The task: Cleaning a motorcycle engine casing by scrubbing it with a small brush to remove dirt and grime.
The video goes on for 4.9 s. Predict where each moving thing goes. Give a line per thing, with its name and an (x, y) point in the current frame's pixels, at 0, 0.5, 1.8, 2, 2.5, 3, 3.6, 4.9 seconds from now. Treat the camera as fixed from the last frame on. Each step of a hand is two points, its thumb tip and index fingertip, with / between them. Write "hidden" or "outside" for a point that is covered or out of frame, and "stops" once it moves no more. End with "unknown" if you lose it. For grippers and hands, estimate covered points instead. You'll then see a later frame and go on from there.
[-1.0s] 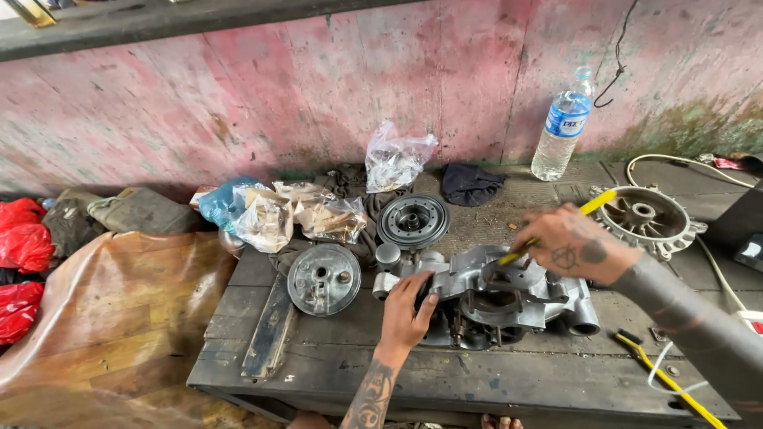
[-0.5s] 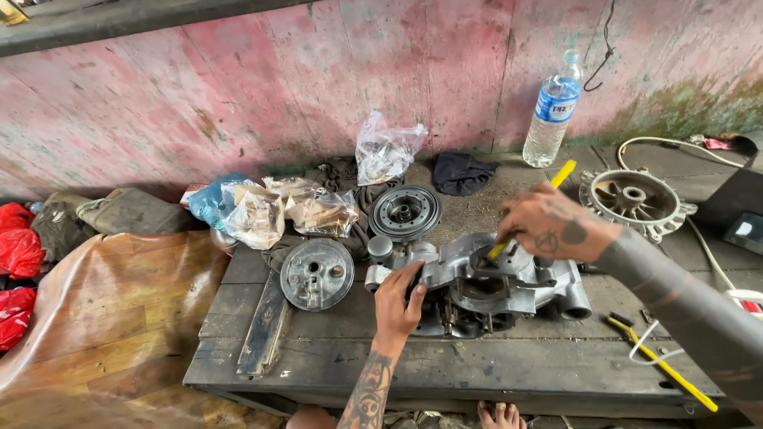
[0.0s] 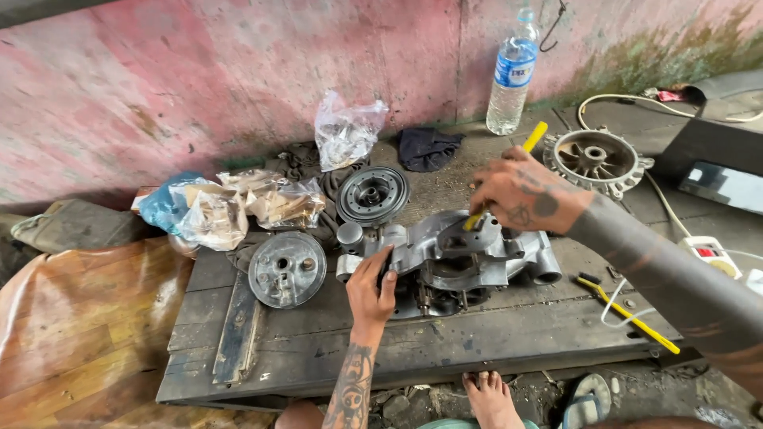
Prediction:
small yellow-handled brush: (504, 178) (500, 184) (542, 236) (541, 238) (540, 226) (558, 240) (509, 212) (524, 234)
right hand: (488, 216)/(478, 227) (484, 217)/(482, 220) (514, 225)/(511, 226) (503, 227)/(514, 230) (503, 226)/(505, 223) (511, 245)/(513, 252) (477, 225)/(464, 233) (515, 209)/(514, 205)

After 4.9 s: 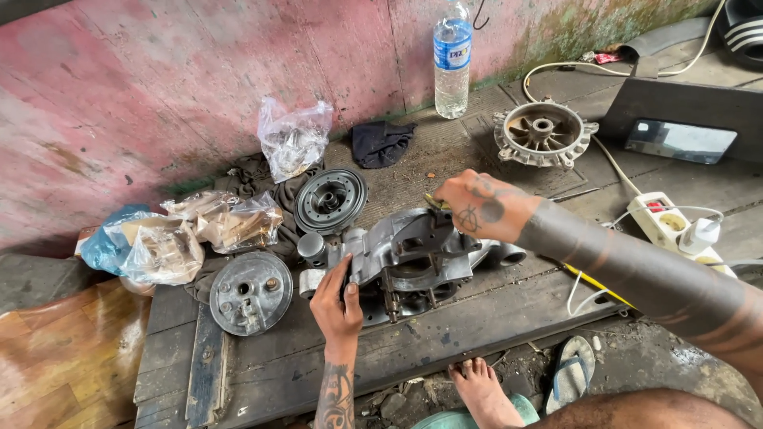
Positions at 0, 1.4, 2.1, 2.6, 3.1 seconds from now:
small yellow-handled brush: (480, 223) (477, 229) (497, 199) (469, 215) (475, 221)
right hand: (468, 199)/(467, 195) (439, 209)/(446, 203) (460, 191)/(445, 187) (446, 195)/(438, 192) (450, 204)/(440, 205)

